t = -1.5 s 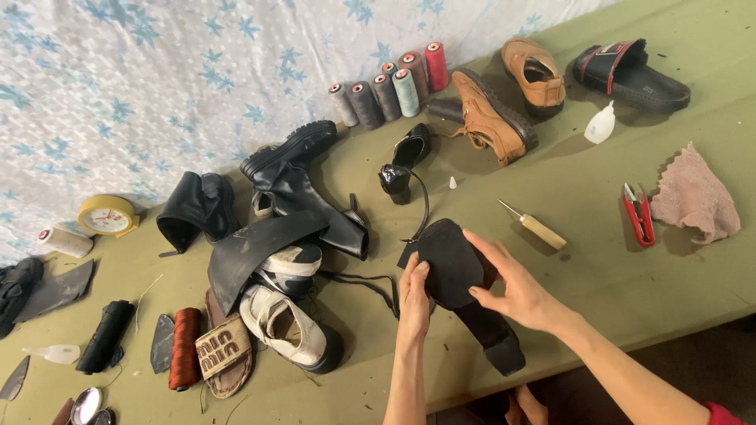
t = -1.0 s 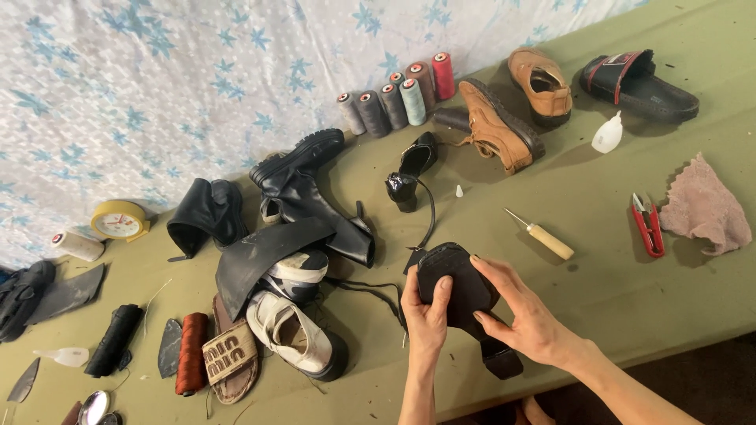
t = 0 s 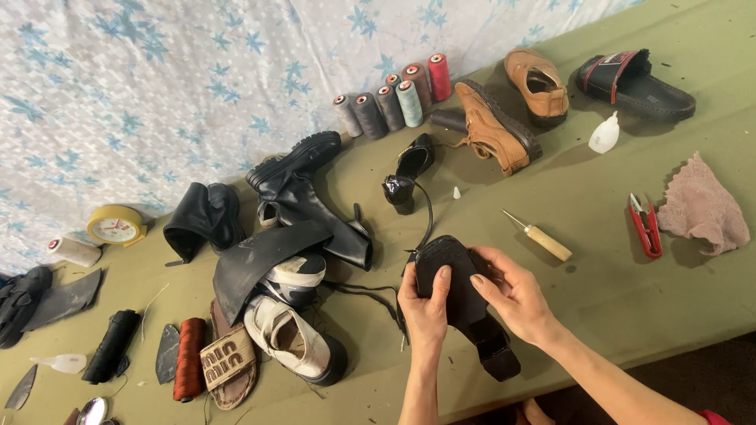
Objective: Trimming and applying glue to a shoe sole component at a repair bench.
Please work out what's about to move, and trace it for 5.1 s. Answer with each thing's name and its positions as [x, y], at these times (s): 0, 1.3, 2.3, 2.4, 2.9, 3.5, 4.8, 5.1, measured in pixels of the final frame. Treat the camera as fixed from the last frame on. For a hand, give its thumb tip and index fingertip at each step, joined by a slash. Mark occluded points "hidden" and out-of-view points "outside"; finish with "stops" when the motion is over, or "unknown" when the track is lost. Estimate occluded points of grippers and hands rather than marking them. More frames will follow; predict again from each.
black block-heel sandal: [475, 321] [422, 305] [431, 308] stops
black rubber sole piece: [458, 281] [479, 259] [480, 271] [482, 270] [480, 271] [480, 265] [470, 264] [470, 263]
white glue bottle: [604, 135] [604, 135] [604, 135] [604, 135] [605, 127] [535, 187] [536, 263] [536, 263]
left hand: [447, 268]/[440, 269] [477, 281]/[464, 249] [495, 279]/[465, 255] [493, 279]/[465, 255] [493, 280]/[464, 254] [494, 279]/[463, 252] [467, 268]/[463, 260] [466, 268]/[462, 260]
right hand: [474, 279]/[466, 251] [488, 259]/[494, 271] [532, 223]/[531, 220] [547, 202]/[547, 195] [592, 144]/[630, 121] [529, 207]/[532, 195] [541, 275]/[526, 255] [542, 277]/[524, 258]

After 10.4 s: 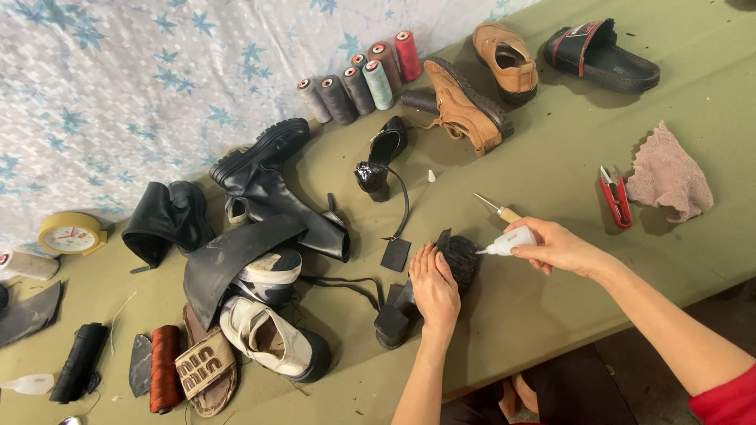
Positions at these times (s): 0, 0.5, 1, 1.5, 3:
white glue bottle: [510, 242] [512, 242] [504, 232] [485, 227] [484, 226]
left hand: [439, 256]/[437, 252] [439, 256]/[436, 253] [436, 256]/[433, 251] [435, 256]/[433, 251] [422, 262]/[428, 259]
right hand: [516, 250]/[510, 232] [517, 251]/[511, 234] [508, 240]/[504, 226] [488, 237]/[487, 223] [488, 236]/[487, 221]

